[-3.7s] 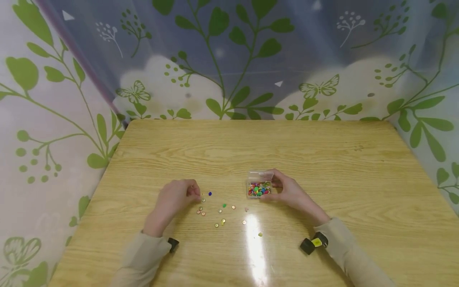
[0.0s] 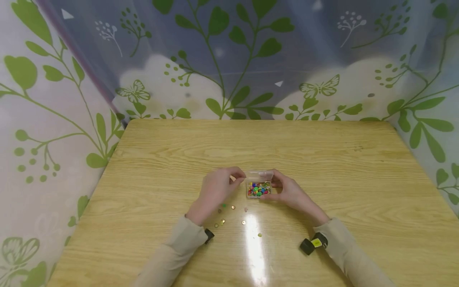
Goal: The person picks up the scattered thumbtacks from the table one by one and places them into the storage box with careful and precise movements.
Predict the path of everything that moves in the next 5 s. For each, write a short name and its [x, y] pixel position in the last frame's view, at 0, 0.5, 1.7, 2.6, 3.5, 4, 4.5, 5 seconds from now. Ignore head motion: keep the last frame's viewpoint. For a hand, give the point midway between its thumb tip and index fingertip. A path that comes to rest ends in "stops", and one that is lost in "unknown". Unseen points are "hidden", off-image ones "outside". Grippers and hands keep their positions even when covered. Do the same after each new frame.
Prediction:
yellow thumbtack: [202, 195] [202, 195] [217, 188] [252, 183] hidden hidden hidden hidden
gold thumbtack: [203, 200] [203, 200] [203, 200] [203, 200] [203, 200] [204, 200] [211, 189] [234, 184]
left hand: [244, 177] [212, 179] [218, 185] [252, 181] [216, 184] [205, 194] [213, 187] [234, 184]

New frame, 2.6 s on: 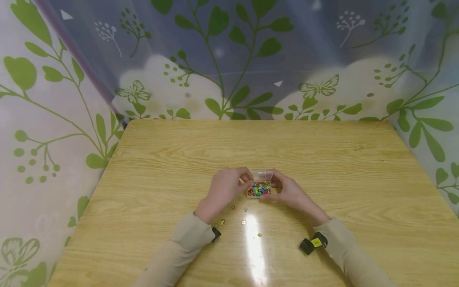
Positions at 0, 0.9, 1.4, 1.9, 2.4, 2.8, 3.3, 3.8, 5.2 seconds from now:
gold thumbtack: [203, 200] [203, 200] [204, 200] [211, 189] [234, 184] [255, 183] hidden hidden hidden
pinkish gold thumbtack: [199, 208] [199, 208] [199, 208] [199, 208] [199, 208] [199, 208] [199, 208] [199, 208] [227, 193]
left hand: [252, 181] [215, 184] [205, 194] [213, 187] [234, 184] [254, 182] [255, 178] [220, 182] [227, 189]

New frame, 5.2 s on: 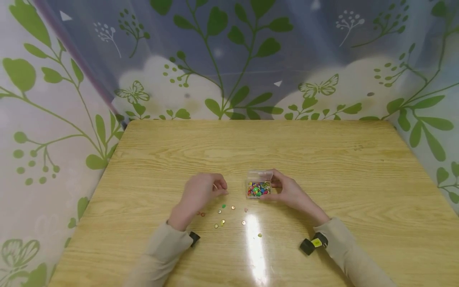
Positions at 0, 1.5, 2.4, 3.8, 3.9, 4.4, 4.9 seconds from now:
green thumbtack: [224, 206] [224, 206] [234, 192] hidden hidden hidden hidden
red thumbtack: [198, 213] [198, 213] [198, 213] [198, 213] [198, 213] [198, 213] [205, 199]
left hand: [227, 190] [229, 186] [234, 190] [214, 189] [209, 195] [199, 208] [206, 196]

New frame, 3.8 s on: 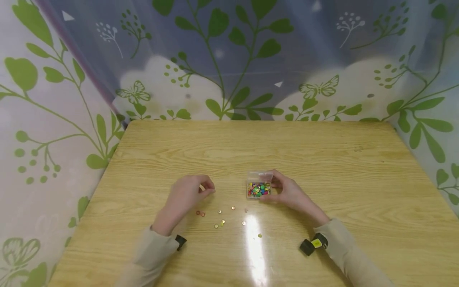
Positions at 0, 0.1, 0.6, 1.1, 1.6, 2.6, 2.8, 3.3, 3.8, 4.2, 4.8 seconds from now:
red thumbtack: [198, 213] [198, 213] [198, 213] [206, 199] [239, 191] hidden hidden hidden hidden hidden hidden
red-rimmed gold thumbtack: [203, 214] [203, 214] [203, 214] [203, 214] [203, 214] [203, 214] [204, 214] [211, 207] [230, 194] [247, 184] hidden
left hand: [215, 190] [209, 195] [199, 208] [206, 197] [238, 188] [212, 205] [206, 211] [211, 201] [229, 190] [247, 184] [247, 181]

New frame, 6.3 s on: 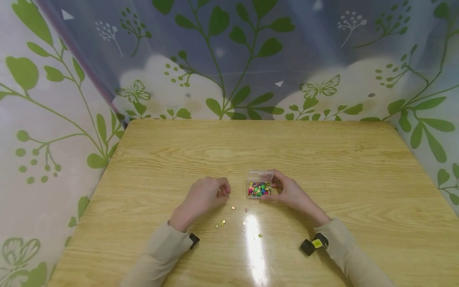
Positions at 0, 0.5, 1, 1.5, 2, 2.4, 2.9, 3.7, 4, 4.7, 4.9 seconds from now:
gold thumbtack: [229, 196] [245, 186] [258, 183] hidden hidden hidden hidden hidden hidden hidden hidden
gold thumbtack: [233, 207] [233, 207] [233, 207] [233, 207] [233, 207] [234, 207] [236, 196] hidden hidden hidden hidden
left hand: [227, 193] [243, 184] [258, 181] [251, 180] [238, 193] [234, 203] [236, 192] [253, 177] [249, 179] [224, 203] [220, 216]

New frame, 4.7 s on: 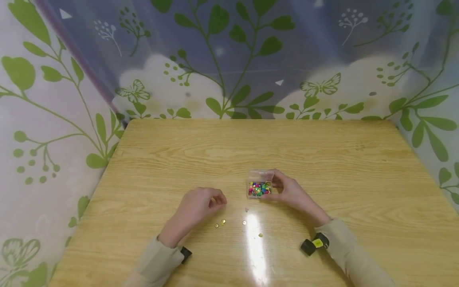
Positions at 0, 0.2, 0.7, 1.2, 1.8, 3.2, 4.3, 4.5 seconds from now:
gold thumbtack: [217, 226] [217, 226] [217, 224] [221, 203] [248, 188] hidden hidden hidden
left hand: [224, 203] [220, 216] [217, 218] [221, 198] [246, 187] [233, 202] [227, 209] [229, 205]

